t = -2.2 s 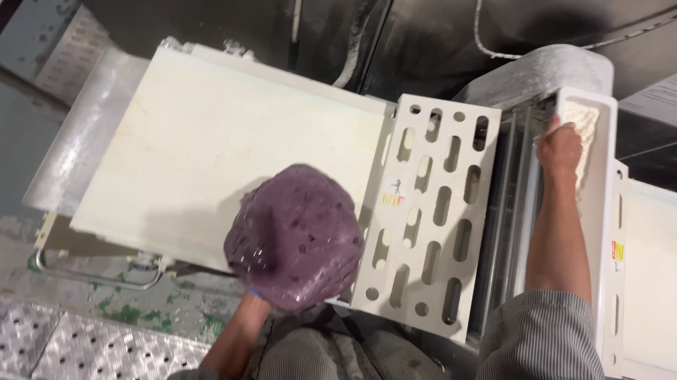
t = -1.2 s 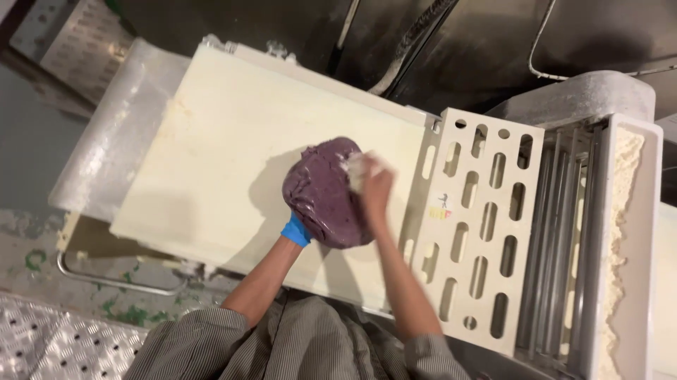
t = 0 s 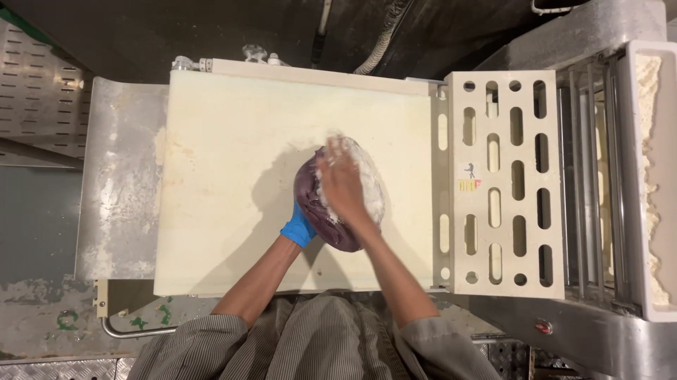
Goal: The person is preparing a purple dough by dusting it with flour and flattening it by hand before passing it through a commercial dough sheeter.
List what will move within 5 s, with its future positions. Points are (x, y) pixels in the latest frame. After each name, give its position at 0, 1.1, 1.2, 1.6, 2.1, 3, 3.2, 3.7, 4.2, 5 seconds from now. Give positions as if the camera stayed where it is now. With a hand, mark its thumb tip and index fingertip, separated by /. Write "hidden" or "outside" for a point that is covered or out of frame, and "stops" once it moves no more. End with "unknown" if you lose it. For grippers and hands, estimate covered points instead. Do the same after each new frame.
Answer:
purple dough ball: (340, 194) (347, 171) (339, 172) (333, 196) (324, 195) (339, 202) (343, 203) (343, 203) (343, 203) (352, 197)
left hand: (317, 173)/(331, 159) (355, 158)/(344, 127) (372, 170)/(357, 131) (344, 167)/(330, 145) (293, 176)/(278, 172) (290, 185)/(310, 185) (293, 185)/(312, 187) (288, 187)/(285, 179) (296, 197)/(297, 191) (312, 192)/(306, 183)
right hand: (330, 160)/(339, 144) (382, 174)/(369, 161) (390, 175)/(371, 164) (372, 185)/(358, 182) (559, 162)/(555, 151) (631, 72)/(618, 103) (637, 88)/(623, 112) (563, 117)/(553, 122) (353, 160)/(351, 172) (322, 207)/(325, 179)

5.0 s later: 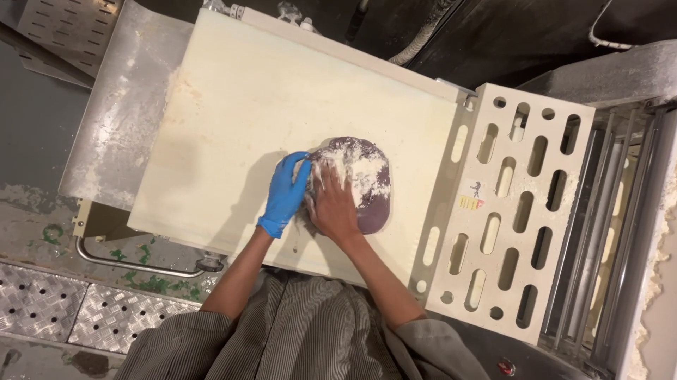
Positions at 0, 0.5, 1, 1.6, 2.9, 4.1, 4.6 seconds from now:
purple dough ball: (349, 185) (352, 183) (344, 192) (349, 192) (345, 192) (347, 152) (341, 149)
left hand: (309, 167)/(306, 157) (334, 170)/(325, 147) (320, 204)/(315, 177) (333, 177)/(323, 154) (317, 185)/(302, 162) (300, 139)/(318, 131) (308, 127)/(319, 115)
right hand: (316, 185)/(326, 157) (365, 159)/(375, 143) (338, 154)/(346, 153) (376, 167)/(387, 151) (377, 167)/(393, 159) (346, 142)/(376, 120) (374, 147)/(377, 130)

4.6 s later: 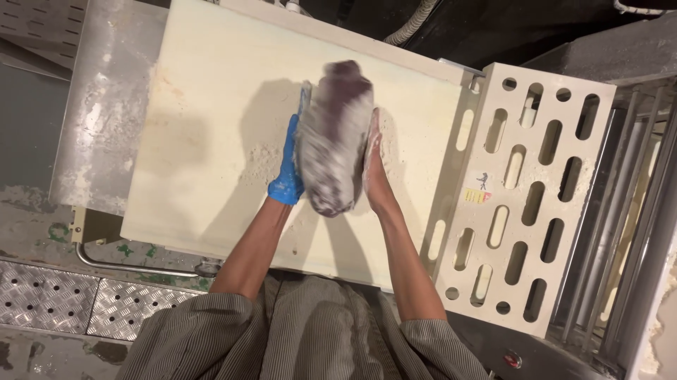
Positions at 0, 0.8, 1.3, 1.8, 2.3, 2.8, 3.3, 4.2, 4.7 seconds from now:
purple dough ball: (335, 138) (331, 148) (323, 181) (390, 146) (396, 139) (379, 179) (389, 173) (388, 147) (393, 170)
left hand: (294, 120)/(307, 103) (305, 127)/(302, 104) (298, 156)/(289, 138) (366, 127)/(368, 110) (369, 134)/(368, 118) (367, 154)/(363, 131) (382, 158)/(365, 136) (378, 130)/(373, 108) (384, 169)/(369, 139)
right hand: (367, 140)/(372, 117) (366, 135)/(343, 126) (358, 168)/(339, 165) (434, 152)/(412, 138) (438, 148)/(416, 134) (410, 162)/(387, 155) (441, 163)/(412, 153) (443, 140)/(408, 134) (456, 160)/(419, 147)

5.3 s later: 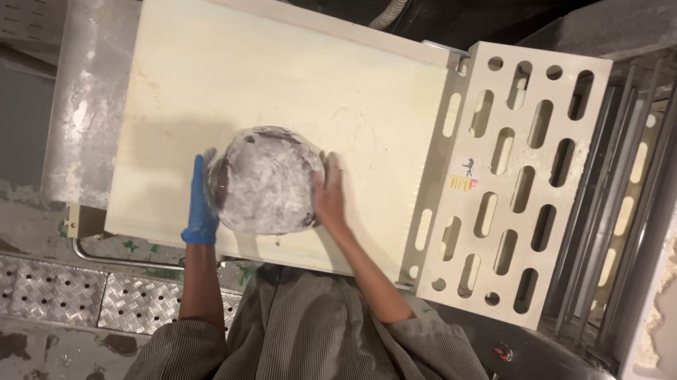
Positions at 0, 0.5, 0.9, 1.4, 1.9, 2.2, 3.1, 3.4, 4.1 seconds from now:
purple dough ball: (267, 180) (265, 193) (283, 198) (263, 200) (320, 189) (306, 193) (309, 179) (297, 146) (355, 165)
left hand: (202, 162)/(222, 153) (297, 217)/(286, 186) (249, 204)/(233, 177) (223, 188)/(228, 175) (303, 185)/(321, 164) (289, 161)/(316, 143) (350, 140)/(375, 135) (299, 140)/(326, 130) (340, 166)/(349, 147)
right hand: (317, 176)/(330, 157) (277, 152)/(281, 133) (318, 212)/(331, 185) (297, 206)/(308, 188) (322, 224)/(369, 190) (351, 204)/(394, 180) outside/(653, 220) outside (320, 184)/(331, 150)

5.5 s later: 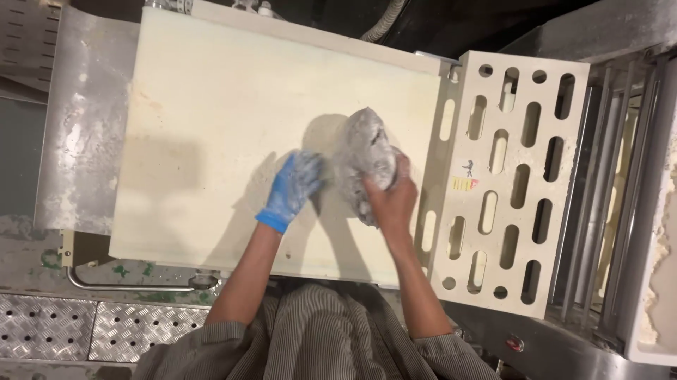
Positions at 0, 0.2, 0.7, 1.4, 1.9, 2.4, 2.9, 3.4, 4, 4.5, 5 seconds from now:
purple dough ball: (367, 165) (329, 161) (294, 185) (287, 189) (291, 185) (272, 211) (203, 205) (204, 203) (210, 203) (215, 202) (279, 178)
left hand: (309, 160)/(312, 149) (281, 168)/(294, 157) (277, 188)/(240, 165) (229, 140)/(226, 117) (279, 161)/(262, 146) (237, 213)/(221, 192) (155, 212)/(149, 196) (168, 212)/(161, 196) (170, 209)/(161, 196) (180, 210)/(170, 199) (262, 213)/(239, 200)
right hand: (363, 177)/(388, 151) (325, 192)/(350, 154) (350, 156)/(361, 137) (357, 137)/(359, 117) (392, 158)/(389, 144) (382, 185)/(377, 168) (362, 121)/(356, 103) (341, 172)/(334, 161) (270, 187)/(270, 147) (310, 183)/(309, 178) (319, 153)/(321, 156)

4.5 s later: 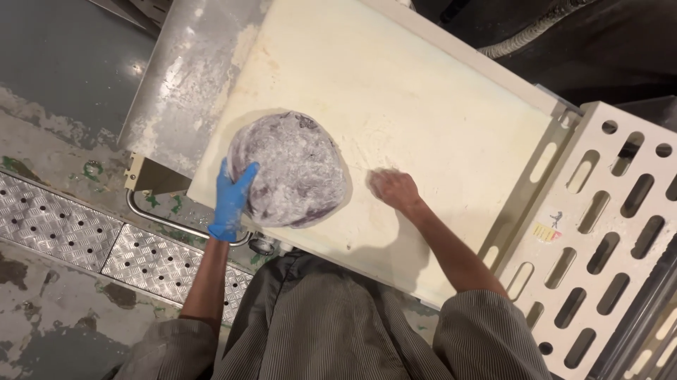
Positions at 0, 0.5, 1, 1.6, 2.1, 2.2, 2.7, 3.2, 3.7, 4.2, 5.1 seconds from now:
purple dough ball: (286, 169) (352, 166) (344, 171) (360, 177) (351, 172) (352, 171) (352, 175) (349, 173) (308, 163) (392, 182) (397, 187)
left hand: (257, 168)/(246, 151) (329, 197)/(307, 174) (308, 156)/(295, 140) (282, 139)/(295, 127) (320, 137)/(318, 119) (316, 134)/(316, 118) (318, 146)/(306, 127) (348, 183)/(328, 149) (305, 160)/(297, 134) (358, 149)/(358, 142) (462, 200)/(485, 174)
right hand: (374, 180)/(374, 175) (405, 158)/(404, 162) (386, 154)/(404, 140) (317, 180)/(326, 152) (343, 224)/(345, 190) (354, 210)/(365, 176) (381, 177)/(394, 167) (373, 173)/(391, 171) (337, 176)/(338, 159) (453, 186)/(436, 179) (431, 178)/(402, 164)

